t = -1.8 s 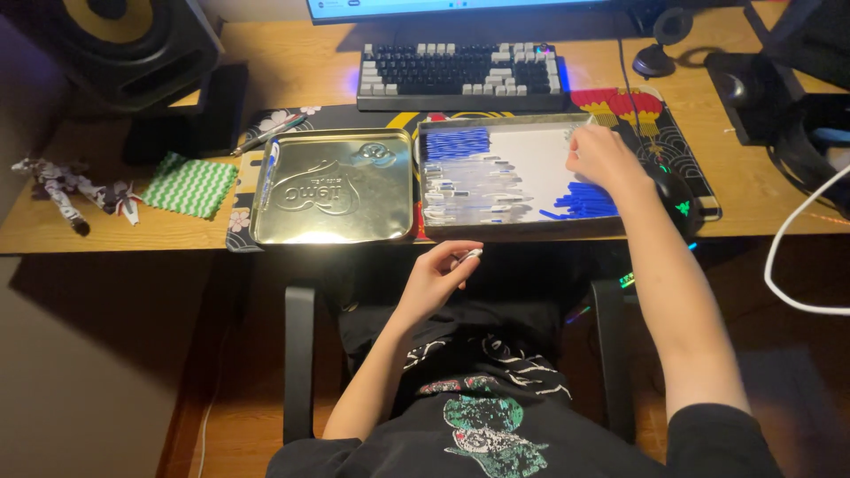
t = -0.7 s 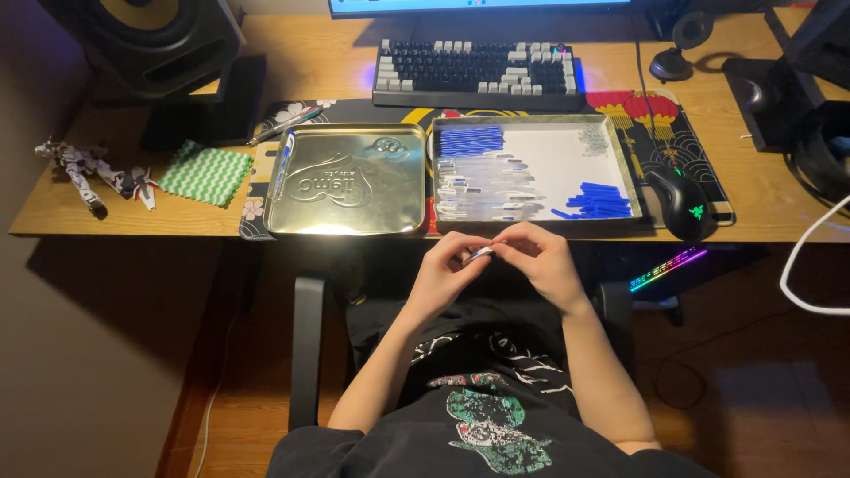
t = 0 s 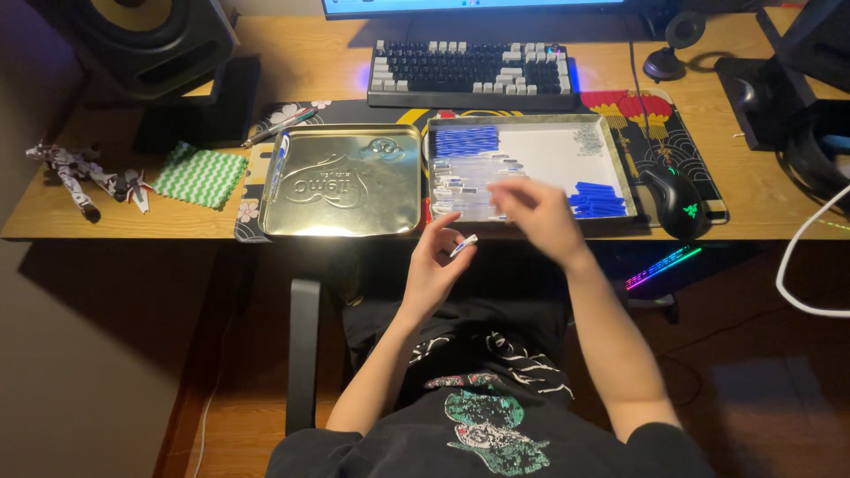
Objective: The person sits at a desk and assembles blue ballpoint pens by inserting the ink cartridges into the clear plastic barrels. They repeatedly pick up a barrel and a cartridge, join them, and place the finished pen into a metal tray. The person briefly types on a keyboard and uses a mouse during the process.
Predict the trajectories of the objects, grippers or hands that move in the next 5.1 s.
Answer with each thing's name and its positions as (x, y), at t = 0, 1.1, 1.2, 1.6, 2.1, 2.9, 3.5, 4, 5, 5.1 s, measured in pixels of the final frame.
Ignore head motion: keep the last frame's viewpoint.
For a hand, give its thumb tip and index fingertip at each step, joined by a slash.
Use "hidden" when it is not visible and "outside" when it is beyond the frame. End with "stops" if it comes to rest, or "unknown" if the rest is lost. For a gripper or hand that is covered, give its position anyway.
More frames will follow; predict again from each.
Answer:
clear pen barrel with white clip: (461, 247) (461, 245) (462, 244) (462, 244) (451, 245) (453, 251) (450, 251) (447, 248) stops
thin blue ink cartridge: hidden hidden hidden (466, 126) (486, 118) (501, 217) (499, 218) (495, 217) hidden hidden
left hand: (473, 250)/(458, 214) (473, 248)/(465, 221) (474, 248)/(465, 222) (472, 248)/(467, 224) (466, 244)/(467, 229) (469, 247)/(469, 237) (469, 246)/(469, 239) (466, 243)/(464, 235) (464, 243)/(457, 229) (464, 243)/(458, 231)
right hand: (492, 199)/(488, 189) (493, 140)/(496, 132) (493, 139)/(495, 131) (492, 125)/(495, 121) (528, 105)/(531, 105) (536, 187)/(539, 186) (531, 191)/(535, 187) (526, 192)/(530, 187) (540, 174)/(537, 173) (561, 172)/(561, 171)

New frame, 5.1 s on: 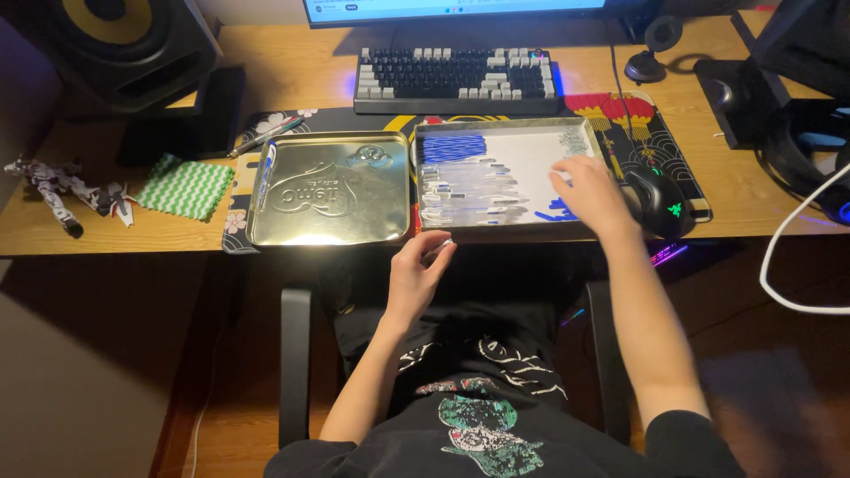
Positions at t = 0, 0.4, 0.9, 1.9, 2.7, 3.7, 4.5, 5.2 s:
clear pen barrel with white clip: (436, 252) (440, 255) (440, 254) (462, 270) (457, 264) (463, 262) (480, 273) (469, 255)
blue pen plunger: hidden (571, 190) (561, 165) (491, 254) (486, 250) (488, 251) (505, 268) (489, 251)
left hand: (456, 247)/(449, 235) (459, 251)/(456, 238) (460, 252)/(457, 238) (483, 266)/(487, 255) (478, 262)/(477, 250) (469, 266)/(475, 252) (491, 275)/(495, 265) (471, 260)/(469, 254)
right hand: (549, 174)/(549, 173) (571, 185)/(571, 187) (565, 172)/(563, 164) (498, 248)/(496, 237) (496, 247)/(497, 236) (503, 244)/(502, 234) (509, 294)/(512, 210) (562, 239)/(556, 200)

